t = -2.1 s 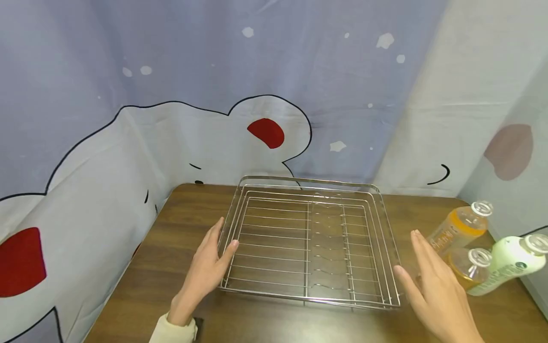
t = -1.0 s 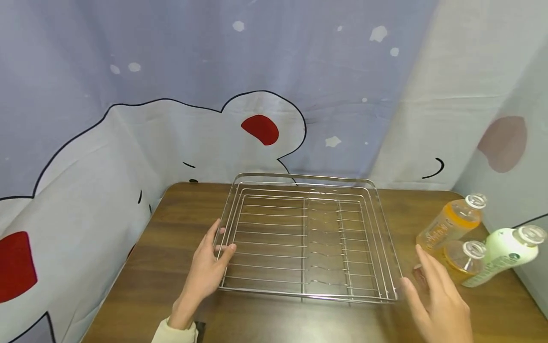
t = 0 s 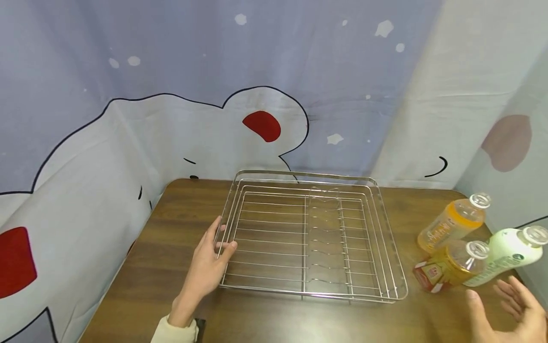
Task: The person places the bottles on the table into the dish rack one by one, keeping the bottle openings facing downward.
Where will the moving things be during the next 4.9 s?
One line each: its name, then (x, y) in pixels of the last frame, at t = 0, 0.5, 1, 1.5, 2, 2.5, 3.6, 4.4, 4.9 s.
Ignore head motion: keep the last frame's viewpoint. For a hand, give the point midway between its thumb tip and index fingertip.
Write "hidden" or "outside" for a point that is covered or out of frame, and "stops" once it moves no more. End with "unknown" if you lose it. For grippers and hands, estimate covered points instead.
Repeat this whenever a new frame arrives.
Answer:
bottle with red and yellow label: (450, 265) (450, 265) (450, 265) (450, 264) (450, 264) (450, 263) (454, 234) (418, 210) (408, 200)
right hand: (490, 281) (467, 273) (446, 265) (441, 264) (440, 266) (442, 271) (439, 242) (413, 214) (405, 207)

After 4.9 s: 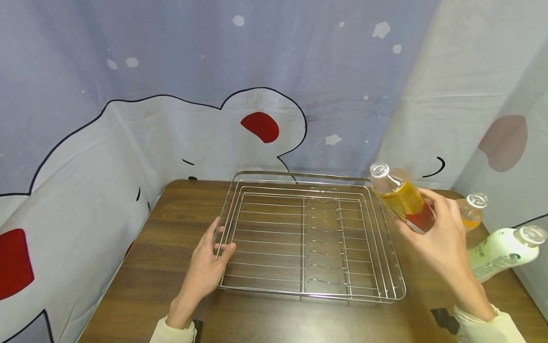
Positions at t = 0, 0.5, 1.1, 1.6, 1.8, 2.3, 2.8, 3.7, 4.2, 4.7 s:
bottle with red and yellow label: (405, 200) (403, 195) (397, 190) (398, 188) (395, 188) (393, 187) (389, 187) (380, 188) stops
right hand: (403, 207) (404, 201) (404, 197) (406, 194) (404, 193) (402, 191) (398, 190) (390, 187) (384, 187) (384, 185)

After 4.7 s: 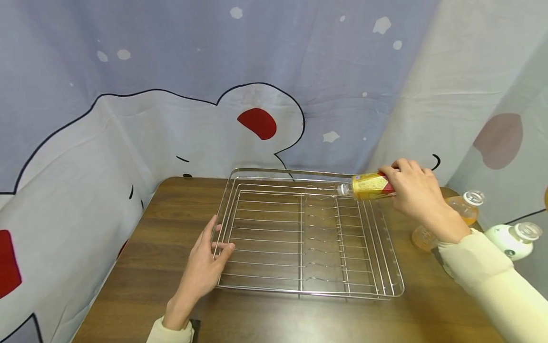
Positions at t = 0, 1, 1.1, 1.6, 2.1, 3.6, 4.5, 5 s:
bottle with red and yellow label: (374, 186) (364, 186) (363, 186) (360, 187) (357, 187) (353, 190) (354, 190) (357, 189)
right hand: (382, 182) (370, 184) (369, 184) (365, 184) (363, 181) (355, 184) (359, 182) (360, 182)

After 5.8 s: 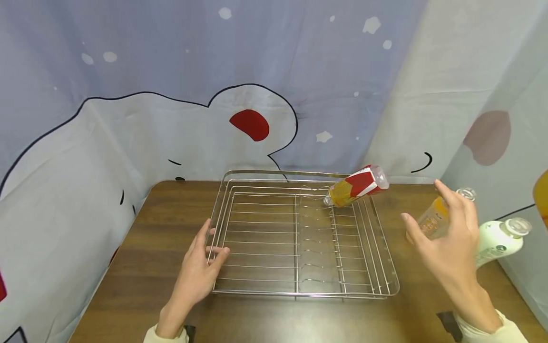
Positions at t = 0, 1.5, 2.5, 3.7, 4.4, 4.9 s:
right hand: (414, 196) (441, 233) (453, 261) (467, 251) (460, 246) (459, 248)

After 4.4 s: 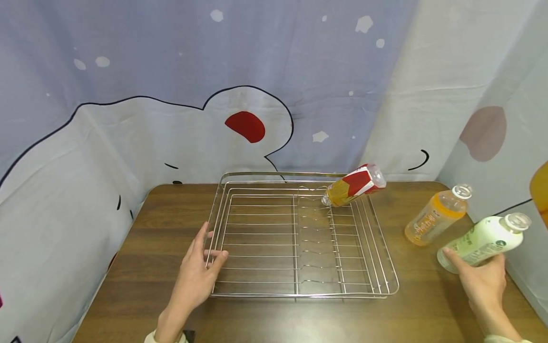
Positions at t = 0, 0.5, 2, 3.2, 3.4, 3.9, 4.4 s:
pale green bottle: (482, 242) (483, 245) (461, 245) (392, 198) (385, 200) (376, 203) (375, 209)
right hand: (459, 243) (458, 245) (433, 250) (400, 207) (396, 208) stops

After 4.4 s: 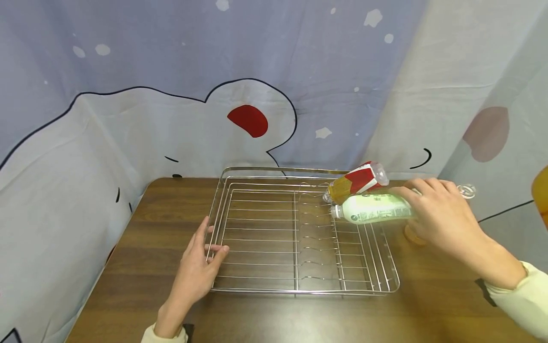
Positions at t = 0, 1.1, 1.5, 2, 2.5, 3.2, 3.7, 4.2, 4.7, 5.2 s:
pale green bottle: (379, 208) (374, 215) (371, 215) (368, 215) (364, 218) (366, 217) (366, 218) (364, 215) stops
right hand: (399, 203) (390, 207) (386, 205) (382, 206) (374, 207) (373, 208) (372, 208) (373, 203) stops

